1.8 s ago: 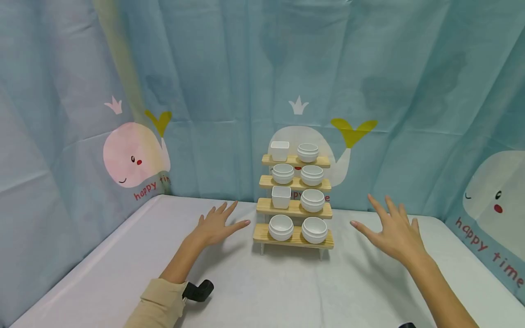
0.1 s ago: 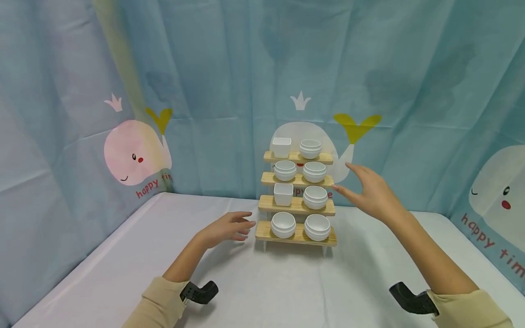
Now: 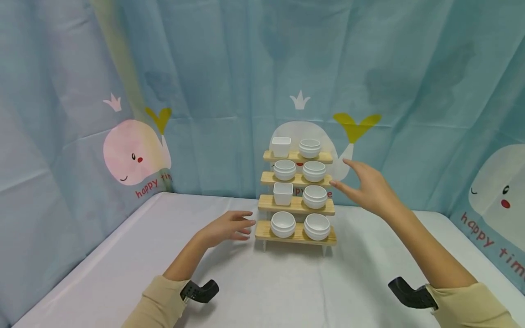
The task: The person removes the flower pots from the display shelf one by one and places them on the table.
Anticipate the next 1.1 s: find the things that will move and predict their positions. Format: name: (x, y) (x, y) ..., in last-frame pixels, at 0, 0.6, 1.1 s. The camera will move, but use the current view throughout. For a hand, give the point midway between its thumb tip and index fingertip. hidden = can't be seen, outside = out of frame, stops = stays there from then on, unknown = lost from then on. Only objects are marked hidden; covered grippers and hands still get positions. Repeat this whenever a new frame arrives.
right hand: (334, 172) (319, 156) (303, 149)

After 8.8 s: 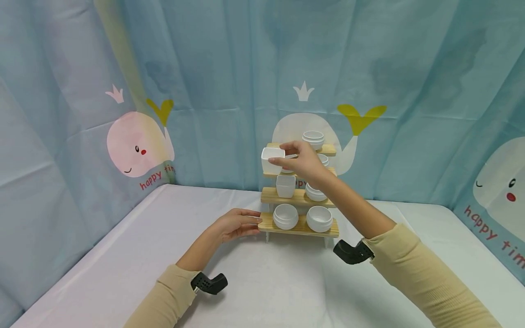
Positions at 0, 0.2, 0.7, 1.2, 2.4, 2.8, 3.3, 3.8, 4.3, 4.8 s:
white square flower pot: (273, 159) (274, 162) (275, 170) (275, 179) (278, 200) (276, 210) (273, 220) (271, 230) (270, 237) (270, 241)
right hand: (271, 153) (273, 156) (273, 164) (273, 174) (276, 196) (274, 206) (270, 217) (269, 227) (268, 234) (267, 239)

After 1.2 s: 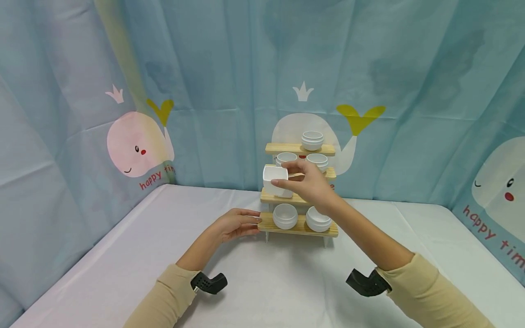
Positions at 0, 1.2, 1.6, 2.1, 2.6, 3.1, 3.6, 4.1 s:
white square flower pot: (275, 179) (277, 200) (276, 210) (272, 219) (270, 229) (270, 236) (269, 241) (268, 247)
right hand: (273, 174) (275, 196) (273, 205) (270, 217) (268, 227) (268, 234) (267, 239) (265, 247)

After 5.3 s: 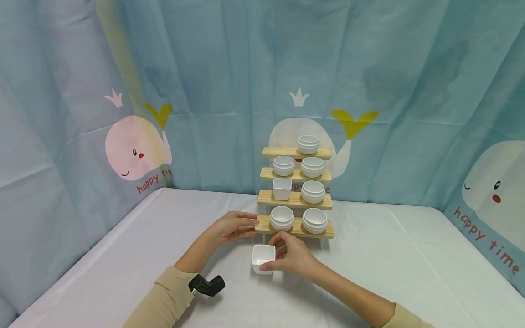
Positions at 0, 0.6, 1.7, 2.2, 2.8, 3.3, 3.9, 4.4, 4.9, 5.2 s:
right hand: (261, 261) (262, 257) (269, 251) (276, 238) (293, 214) (305, 198) (311, 175) (312, 162) (315, 151) (315, 148)

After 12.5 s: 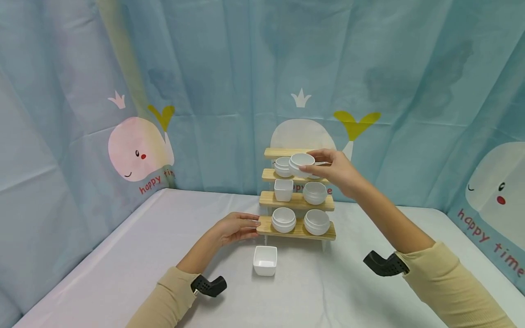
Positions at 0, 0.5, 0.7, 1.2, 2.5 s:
white round flower pot: (302, 165) (301, 173) (301, 177) (302, 187) (304, 222)
right hand: (300, 161) (299, 169) (299, 173) (301, 184) (302, 220)

